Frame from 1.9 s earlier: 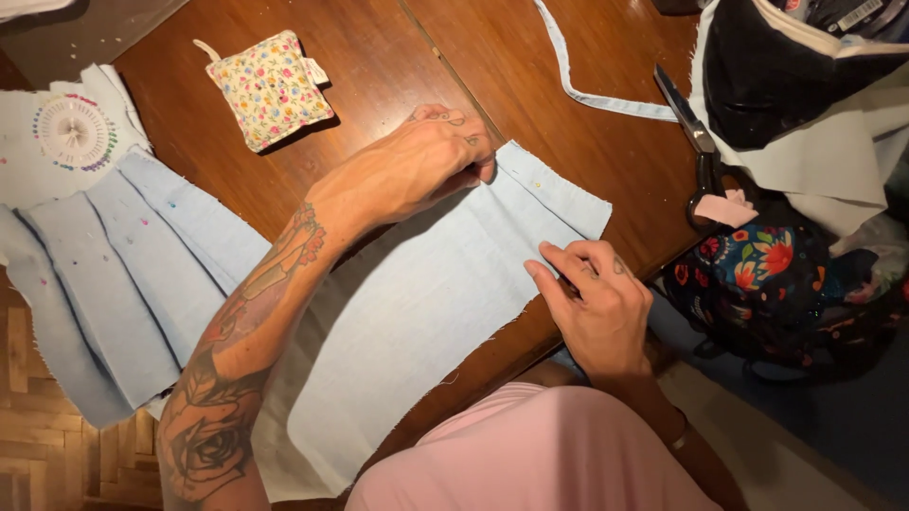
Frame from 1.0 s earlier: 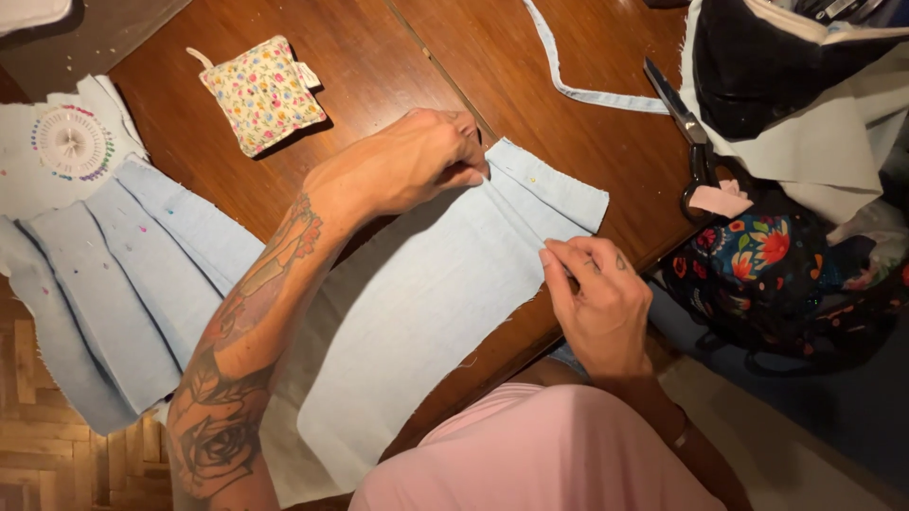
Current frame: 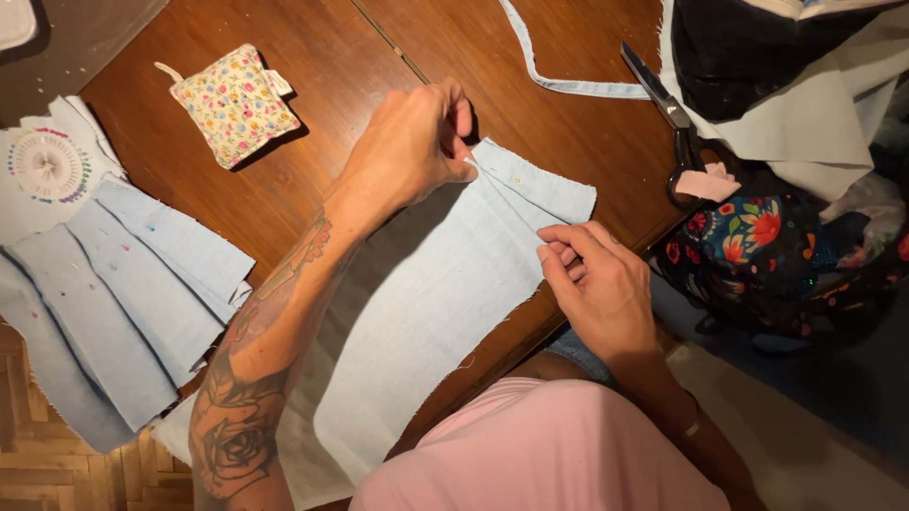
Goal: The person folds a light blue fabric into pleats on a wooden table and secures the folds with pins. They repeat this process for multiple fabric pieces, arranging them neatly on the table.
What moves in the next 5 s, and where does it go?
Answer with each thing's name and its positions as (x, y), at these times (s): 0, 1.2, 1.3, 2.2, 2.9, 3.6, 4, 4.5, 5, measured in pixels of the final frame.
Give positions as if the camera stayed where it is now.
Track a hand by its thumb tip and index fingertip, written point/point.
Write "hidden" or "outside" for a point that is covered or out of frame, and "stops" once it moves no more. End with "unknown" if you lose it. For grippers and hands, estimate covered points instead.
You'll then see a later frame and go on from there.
light blue fabric strip: (423, 298) (427, 307) (428, 316) (406, 329) (405, 340) (407, 327) (420, 302) stops
left hand: (458, 178)/(460, 142) (470, 190)/(451, 130) (470, 194)/(451, 131) (477, 193)/(475, 198) (497, 226)/(471, 198) (444, 227)/(435, 207) (467, 181)/(473, 188) (464, 205)/(458, 202) (456, 196)/(453, 191)
right hand: (549, 250)/(541, 239) (528, 258)/(514, 222) (499, 263)/(485, 219) (517, 219)/(493, 184) (549, 281)/(523, 270) (531, 253)/(546, 230) (543, 275)/(553, 261) (551, 271)/(558, 264) (551, 258)/(560, 244)

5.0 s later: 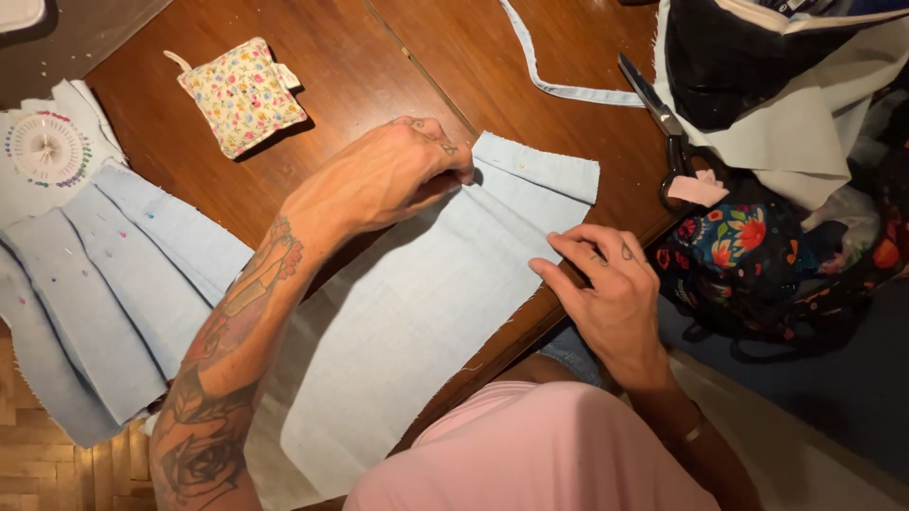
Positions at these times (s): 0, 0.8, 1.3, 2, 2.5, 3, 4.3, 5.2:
light blue fabric strip: (409, 298) (409, 299) (409, 303) (421, 295) (415, 315) (384, 326) (360, 341) (375, 321)
left hand: (451, 193)/(449, 189) (460, 193)/(454, 194) (468, 186)/(458, 180) (474, 183)/(466, 170) (478, 231)/(494, 202) (414, 226)/(434, 193) (377, 239)/(400, 194) (406, 195)/(365, 177)
right hand: (541, 255)/(551, 241) (542, 258)/(549, 259) (541, 263)/(549, 254) (547, 254)/(554, 251) (548, 258)/(555, 255) (509, 270)/(481, 255) unknown

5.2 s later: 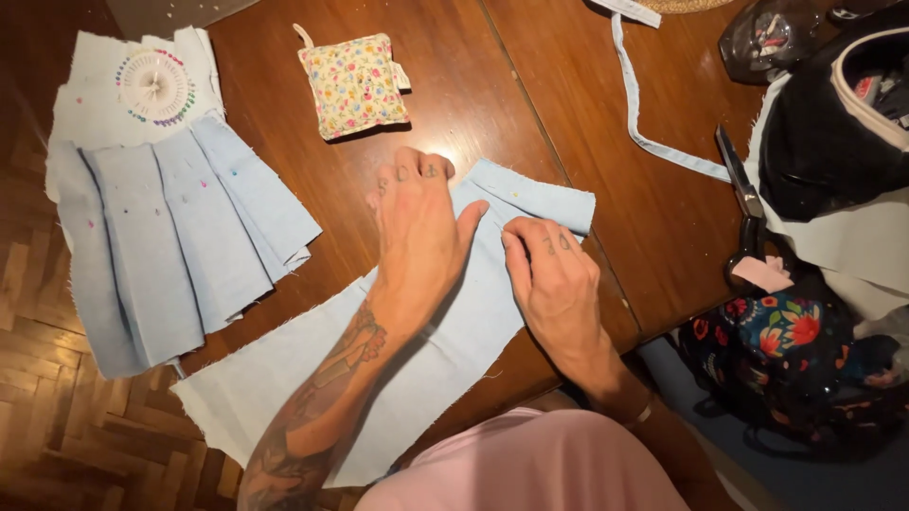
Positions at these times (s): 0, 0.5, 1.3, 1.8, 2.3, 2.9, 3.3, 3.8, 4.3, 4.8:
left hand: (482, 208)/(449, 181) (499, 224)/(483, 205) (490, 208)/(469, 186) (495, 213)/(465, 190) (480, 256)/(499, 205) (478, 188)/(461, 198) (464, 166)/(453, 195) (475, 238)/(475, 232) (466, 220)/(459, 221) (460, 218)/(452, 215)
right hand: (509, 231)/(507, 233) (510, 235)/(508, 237) (531, 238)/(525, 239) (522, 239)/(523, 238) (521, 302)/(537, 243) (550, 283)/(558, 279) (557, 283)/(562, 279) (543, 323)/(545, 322) (542, 313)/(539, 309) (547, 295)/(544, 290)

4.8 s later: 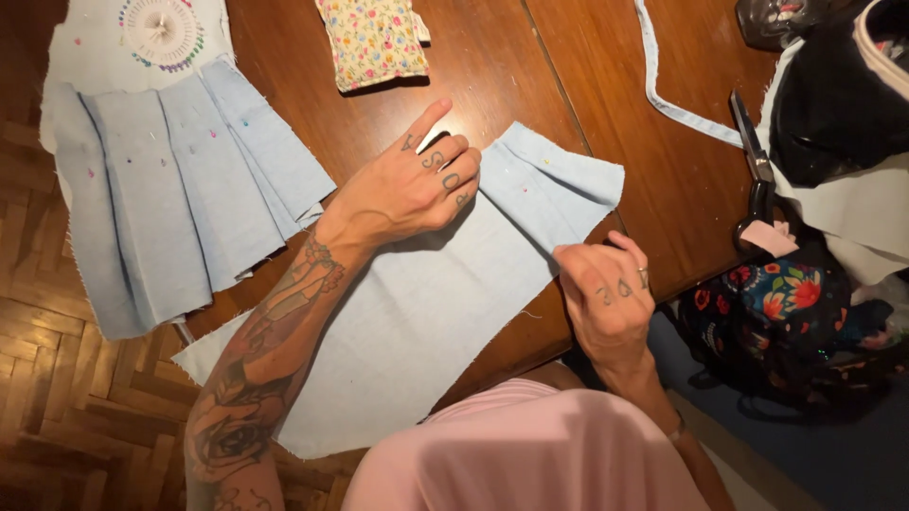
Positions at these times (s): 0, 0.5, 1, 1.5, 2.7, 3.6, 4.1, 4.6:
light blue fabric strip: (423, 284) (420, 286) (417, 288) (429, 268) (430, 263) (426, 280) (425, 277) (433, 276)
left hand: (478, 175)/(468, 173) (471, 187)/(461, 191) (463, 182)/(463, 170) (472, 162)/(479, 129) (480, 166)/(493, 146) (460, 172)/(484, 138) stops
right hand: (561, 256)/(559, 250) (559, 265)/(544, 261) (553, 247)/(540, 234) (556, 218)/(545, 202) (566, 230)/(565, 216) (396, 30)/(391, 18) (385, 28)/(382, 12) unknown

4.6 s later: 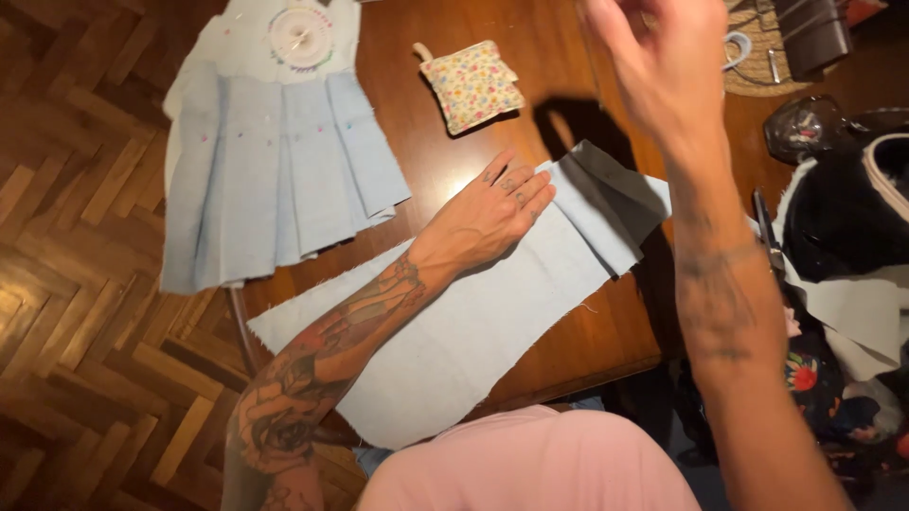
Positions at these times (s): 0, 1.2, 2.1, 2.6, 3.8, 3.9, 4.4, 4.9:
light blue fabric strip: (476, 295) (505, 285) (496, 288) (510, 271) (498, 267) (499, 269) stops
pale-headed pin: hidden hidden (592, 219) (599, 200) stops
left hand: (522, 209)/(549, 184) (579, 192)/(561, 185) (561, 201)/(550, 180) (531, 159)/(548, 139) (513, 198)/(514, 197) (518, 197)/(518, 197) (535, 182)/(526, 186) (541, 185)/(543, 169)

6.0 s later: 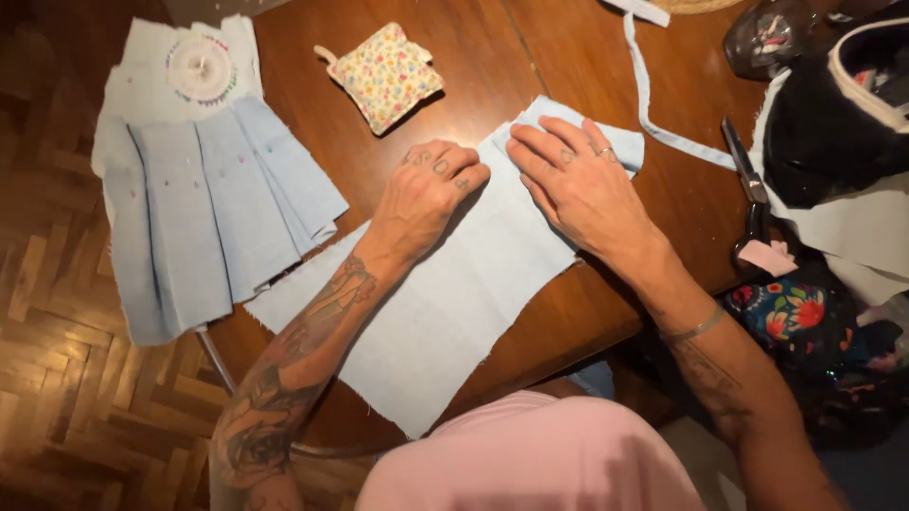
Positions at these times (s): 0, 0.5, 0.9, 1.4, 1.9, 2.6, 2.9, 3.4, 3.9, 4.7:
left hand: (476, 178)/(484, 174) (444, 186)/(439, 164) (438, 248)/(455, 214) (416, 212)/(441, 209) (446, 208)/(436, 204) (469, 192)/(470, 181) (473, 185)/(473, 182) (477, 174)/(472, 180) (478, 173)/(475, 172) (454, 206)/(459, 206)
right hand: (523, 175)/(507, 148) (541, 282)/(541, 268) (564, 260)/(559, 226) (511, 296)/(522, 288) (524, 294)/(541, 280) (547, 285)/(557, 284) (560, 288)/(572, 278) (563, 270)/(561, 271) (554, 278)/(563, 261) (554, 277)/(564, 269)

